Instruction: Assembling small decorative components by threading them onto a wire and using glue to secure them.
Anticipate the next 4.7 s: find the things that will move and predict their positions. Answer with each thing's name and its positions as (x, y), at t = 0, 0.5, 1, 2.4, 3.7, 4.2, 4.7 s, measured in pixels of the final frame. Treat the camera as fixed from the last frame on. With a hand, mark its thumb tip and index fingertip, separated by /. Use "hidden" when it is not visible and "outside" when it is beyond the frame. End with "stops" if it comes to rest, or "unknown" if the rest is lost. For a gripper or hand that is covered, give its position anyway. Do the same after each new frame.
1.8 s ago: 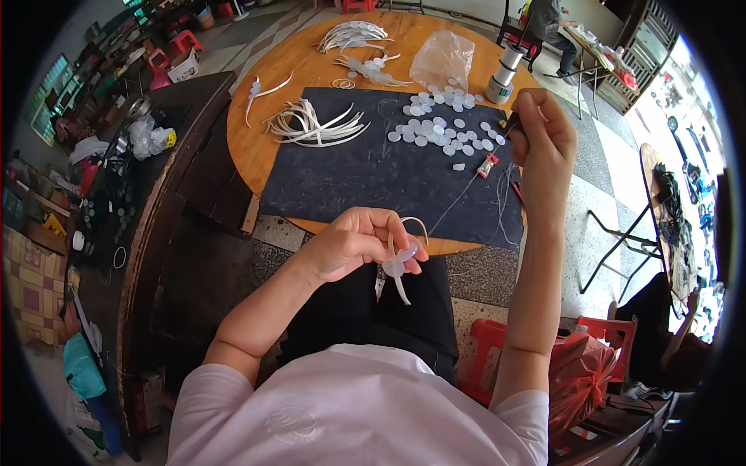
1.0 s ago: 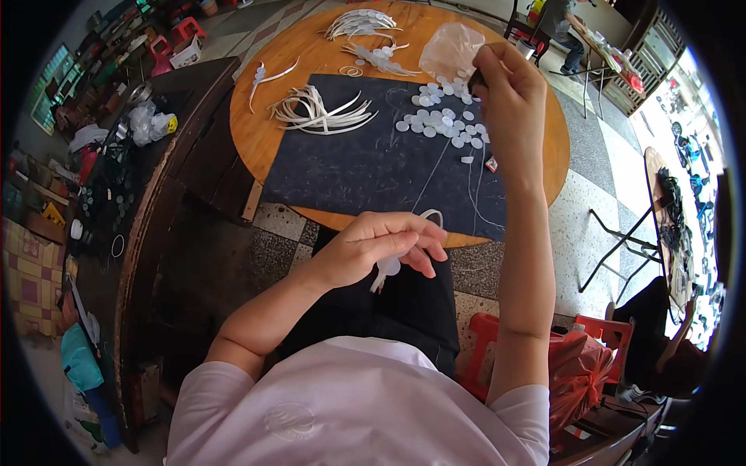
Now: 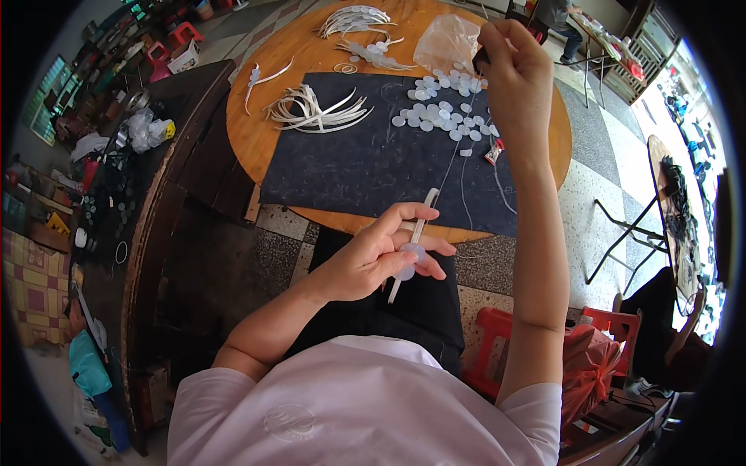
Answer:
white strap piece with attached discs: (409, 259) (423, 280) (407, 258) (399, 241) (391, 235) stops
needle with white thread: (485, 16) (465, 27) (462, 108) (415, 234) (403, 235) stops
left hand: (415, 254)/(434, 215) (422, 280)/(444, 236) (408, 260)/(424, 230) (394, 240)/(406, 218) (388, 234)/(394, 202) (387, 239)/(399, 209) (386, 242)/(404, 211)
right hand: (486, 32)/(478, 38) (465, 37)/(467, 40) (476, 118)/(476, 118) (423, 245)/(421, 235) (413, 250)/(407, 236) stops

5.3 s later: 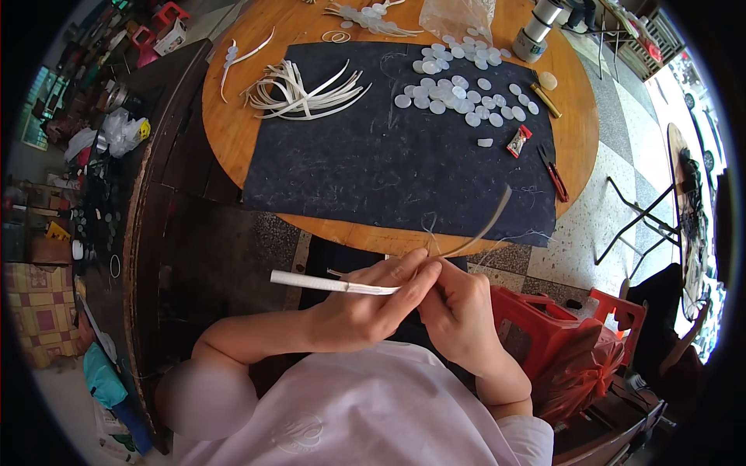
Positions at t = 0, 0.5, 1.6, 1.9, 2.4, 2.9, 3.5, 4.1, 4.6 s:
white strap piece with attached discs: (390, 288) (402, 298) (415, 278) (394, 262) (399, 291) (442, 380) (380, 237) (206, 71) (321, 179)
needle with white thread: hidden hidden hidden hidden (418, 311) (590, 221) (604, 221) (555, 232) (491, 244)
left hand: (397, 282)/(433, 263) (408, 291)/(432, 266) (426, 277)/(445, 249) (379, 278)/(417, 270) (393, 365)/(463, 369) (402, 415)/(462, 367) (369, 245)/(408, 126) (204, 76)/(231, 38) (323, 188)/(329, 130)
right hand: (423, 285)/(420, 284) (415, 276)/(409, 282) (427, 263)/(423, 238) (560, 249)/(572, 221) (424, 306)/(425, 305) (619, 207)/(606, 210) (624, 228)/(621, 217) (611, 311)/(612, 305) (492, 254)/(489, 246)

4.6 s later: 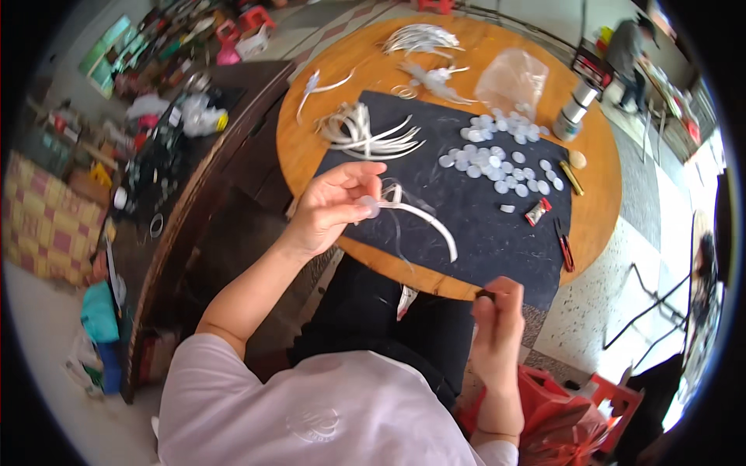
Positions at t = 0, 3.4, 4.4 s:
white strap piece with attached discs: (368, 207) (301, 181) (435, 261)
needle with white thread: (490, 291) (614, 297) (487, 229)
left hand: (368, 214)/(383, 172) (307, 184)/(326, 170) (432, 261)/(433, 216)
right hand: (489, 300)/(487, 292) (610, 311)/(610, 299) (486, 233)/(484, 228)

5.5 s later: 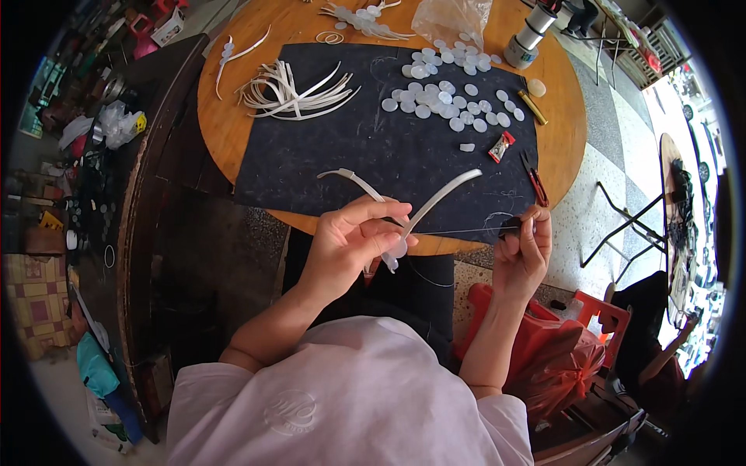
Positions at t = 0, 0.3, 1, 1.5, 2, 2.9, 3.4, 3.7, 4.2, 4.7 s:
white strap piece with attached discs: (396, 246) (392, 237) (390, 226) (364, 238) (340, 237) (342, 248) (342, 248) (351, 252) (377, 258) (391, 253)
needle with white thread: (525, 221) (525, 216) (571, 294) (416, 256) (368, 251) (363, 253) (362, 253) (363, 249) hidden hidden
left hand: (393, 243)/(408, 208) (389, 230)/(399, 194) (381, 229)/(400, 190) (361, 228)/(376, 187) (334, 235)/(354, 197) (336, 248)/(359, 205) (333, 255)/(352, 207) (338, 251)/(367, 210) (374, 263)/(405, 225) (387, 256)/(415, 215)
right hand: (531, 218)/(532, 215) (531, 214)/(533, 212) (573, 294)/(570, 294) (432, 259)/(432, 259) (380, 265)/(378, 260) (386, 280)/(377, 263) (384, 283)/(377, 262) (385, 276)/(376, 259) (390, 266)/(383, 260) (407, 252)/(405, 245)

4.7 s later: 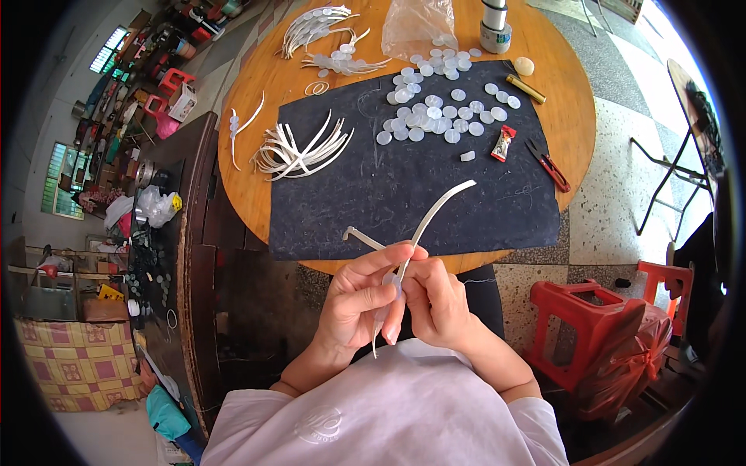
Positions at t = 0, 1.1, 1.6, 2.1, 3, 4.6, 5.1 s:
white strap piece with attached discs: (393, 285) (406, 285) (408, 264) (233, 230) (227, 222) (242, 232) (171, 264)
needle with white thread: hidden (415, 267) (411, 261) (683, 208) (674, 193) (694, 197) hidden
left hand: (388, 289)/(407, 245) (410, 282)/(427, 250) (408, 265)/(422, 233) (238, 229)/(244, 211) (221, 210)/(224, 193) (241, 248)/(256, 229) (173, 274)/(182, 259)
right hand: (413, 280)/(405, 275) (424, 272)/(418, 268) (434, 259)/(428, 259) (689, 218)/(692, 198) (674, 191)/(668, 180) (700, 205)/(692, 182) unknown

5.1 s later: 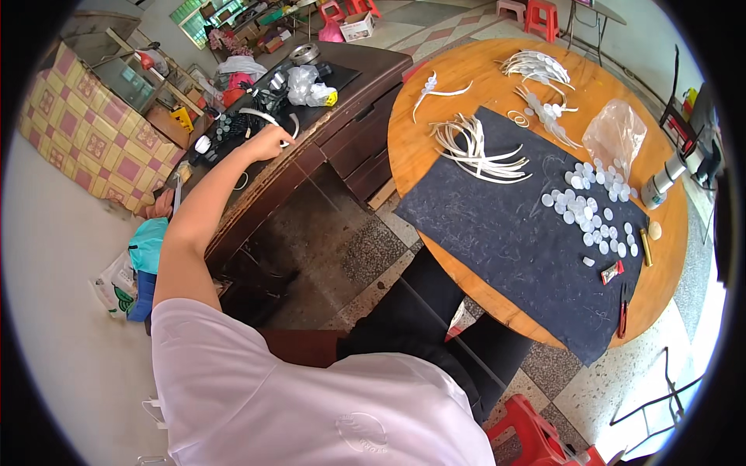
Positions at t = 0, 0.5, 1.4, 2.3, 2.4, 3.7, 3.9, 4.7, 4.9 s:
white strap piece with attached discs: (283, 140) (392, 198) (507, 279) (516, 273) (515, 273) (505, 228) (508, 234) (507, 244) (507, 247)
needle with white thread: hidden hidden (518, 298) (543, 318) (541, 327) (575, 243) (577, 244) (583, 242) (568, 252)
translucent white round disc: (587, 239) (587, 239) (587, 239) (587, 239) (587, 239) (587, 239) (587, 239) (571, 238) (566, 238)
left hand: (278, 149)/(296, 144) (398, 195)/(409, 174) (506, 283)/(531, 258) (512, 279)/(534, 266) (511, 274)/(533, 264) (505, 236)/(517, 229) (508, 240)/(520, 232) (508, 239)/(521, 236) (512, 242)/(523, 238)

